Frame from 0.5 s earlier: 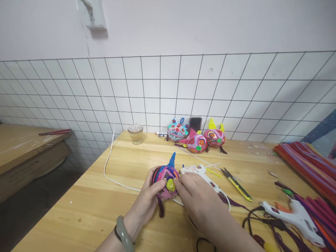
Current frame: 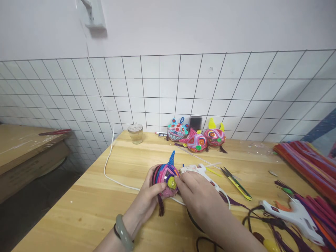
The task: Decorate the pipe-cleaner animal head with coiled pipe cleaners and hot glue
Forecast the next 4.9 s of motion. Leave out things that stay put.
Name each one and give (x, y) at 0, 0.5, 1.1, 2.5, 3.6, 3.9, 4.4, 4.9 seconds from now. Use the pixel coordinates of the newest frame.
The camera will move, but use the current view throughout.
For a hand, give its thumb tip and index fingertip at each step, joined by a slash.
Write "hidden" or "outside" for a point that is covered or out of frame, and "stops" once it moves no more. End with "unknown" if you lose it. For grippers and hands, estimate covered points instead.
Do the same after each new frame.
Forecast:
right hand: (181, 185)/(174, 185) (182, 185)/(175, 182) (182, 185)/(171, 179) (180, 185)/(172, 180) (179, 183)/(173, 180) (180, 181)/(175, 180) (180, 182)/(175, 183) (182, 181)/(177, 186)

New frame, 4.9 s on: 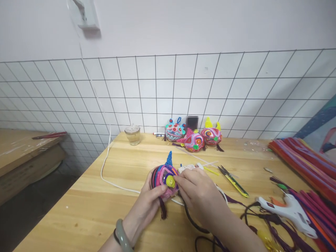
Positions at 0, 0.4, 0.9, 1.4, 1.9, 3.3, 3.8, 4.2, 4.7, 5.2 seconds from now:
pipe-cleaner animal head with blue ears: (164, 181) (164, 180) (164, 180) (165, 179) (165, 182) (151, 175) (137, 168) (135, 168) (140, 169) (146, 173)
long purple pipe cleaner: hidden hidden hidden hidden hidden (182, 186) (177, 175) (168, 149) (181, 168) (198, 176)
large black scissors: (190, 216) (190, 216) (190, 216) (190, 216) (190, 216) (190, 216) (190, 216) (182, 205) (173, 194) (166, 191)
left hand: (168, 185)/(166, 168) (159, 177)/(164, 168) (165, 181)/(165, 169) (167, 186)/(162, 166) (162, 181)/(162, 168) (153, 173)/(147, 164) (133, 163)/(132, 161) (132, 163)/(130, 161) (137, 164)/(135, 164) (146, 170)/(140, 163)
right hand: (179, 181)/(175, 187) (178, 182)/(173, 188) (177, 184)/(173, 192) (174, 186)/(173, 192) (174, 185)/(171, 189) (190, 171)/(183, 167) (204, 192)/(203, 196) (202, 206)/(187, 199) (174, 199)/(165, 179) (172, 195)/(164, 175)

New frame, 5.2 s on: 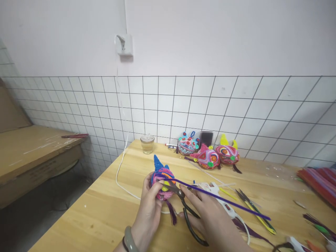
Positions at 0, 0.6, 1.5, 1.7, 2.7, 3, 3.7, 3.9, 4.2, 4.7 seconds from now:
pipe-cleaner animal head with blue ears: (163, 183) (164, 186) (165, 188) (166, 188) (165, 190) (165, 191) (166, 182) (171, 187) (176, 190) (178, 194)
long purple pipe cleaner: (215, 195) (221, 197) (216, 179) (203, 178) (222, 193) (215, 199) (201, 198) hidden hidden hidden
large black scissors: (186, 204) (188, 204) (189, 207) (191, 208) (191, 212) (191, 213) (197, 220) (200, 231) stops
left hand: (163, 180)/(157, 173) (165, 181)/(159, 174) (167, 183)/(161, 177) (169, 183)/(162, 177) (169, 186)/(162, 179) (169, 185)/(163, 180) (168, 181)/(160, 171) (175, 188)/(166, 174) (180, 193)/(171, 177) (177, 189)/(175, 178)
right hand: (186, 212)/(180, 188) (192, 203)/(184, 189) (192, 206)/(183, 191) (192, 207)/(185, 192) (193, 207)/(184, 193) (192, 207)/(183, 193) (202, 216)/(204, 228) (193, 204)/(184, 202) (190, 205)/(180, 198) (190, 204)/(184, 202)

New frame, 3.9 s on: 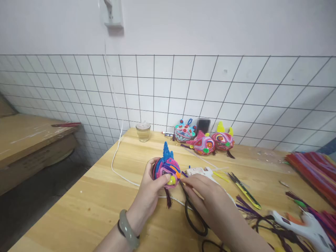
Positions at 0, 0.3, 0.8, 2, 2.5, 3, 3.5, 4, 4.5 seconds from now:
pipe-cleaner animal head with blue ears: (166, 172) (171, 175) (173, 178) (177, 177) (175, 178) (178, 180) (178, 180) (179, 180) (180, 183)
left hand: (170, 173)/(162, 160) (175, 177)/(166, 163) (172, 174)/(170, 164) (179, 183)/(174, 162) (180, 181)/(174, 163) (184, 188)/(175, 164) (185, 190)/(176, 165) (183, 183)/(175, 165) (190, 199)/(181, 170)
right hand: (187, 187)/(179, 186) (185, 188)/(175, 183) (185, 187)/(179, 186) (190, 183)/(182, 180) (187, 185)/(178, 185) (187, 181)/(185, 183) (186, 184)/(187, 185) (189, 176)/(187, 182) (187, 180)/(185, 187)

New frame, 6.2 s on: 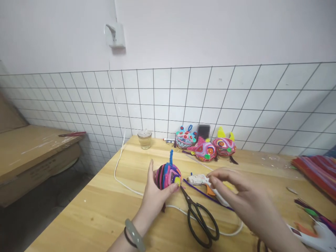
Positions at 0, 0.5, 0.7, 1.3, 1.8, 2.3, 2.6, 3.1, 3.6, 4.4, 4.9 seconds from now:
pipe-cleaner animal head with blue ears: (168, 178) (178, 185) (178, 186) (176, 184) (174, 182) (181, 186) (185, 185) (191, 180) (192, 177) (184, 182) (173, 174)
left hand: (176, 182)/(152, 161) (187, 200)/(164, 165) (187, 201)/(164, 165) unknown
right hand: (211, 179)/(209, 182) (188, 189)/(187, 194) (188, 187)/(191, 196) unknown

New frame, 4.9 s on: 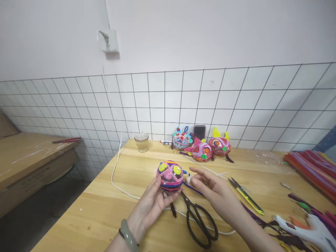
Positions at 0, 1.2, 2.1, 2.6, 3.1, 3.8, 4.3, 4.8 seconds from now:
pipe-cleaner animal head with blue ears: (170, 176) (172, 180) (169, 177) (172, 185) (170, 188) (170, 180) (173, 180) (180, 179)
left hand: (162, 175)/(173, 174) (172, 184)/(173, 175) (173, 194)/(165, 166) (171, 210)/(170, 173) (159, 178)/(164, 171) (157, 175)/(157, 172) (163, 179)/(165, 173) (167, 181)/(166, 169)
right hand: (191, 179)/(187, 171) (181, 197)/(172, 194) (174, 197)/(176, 206) (172, 203)/(172, 215) (173, 203)/(175, 213) (184, 186)/(185, 196) (188, 182)/(187, 185) (196, 171)/(196, 180)

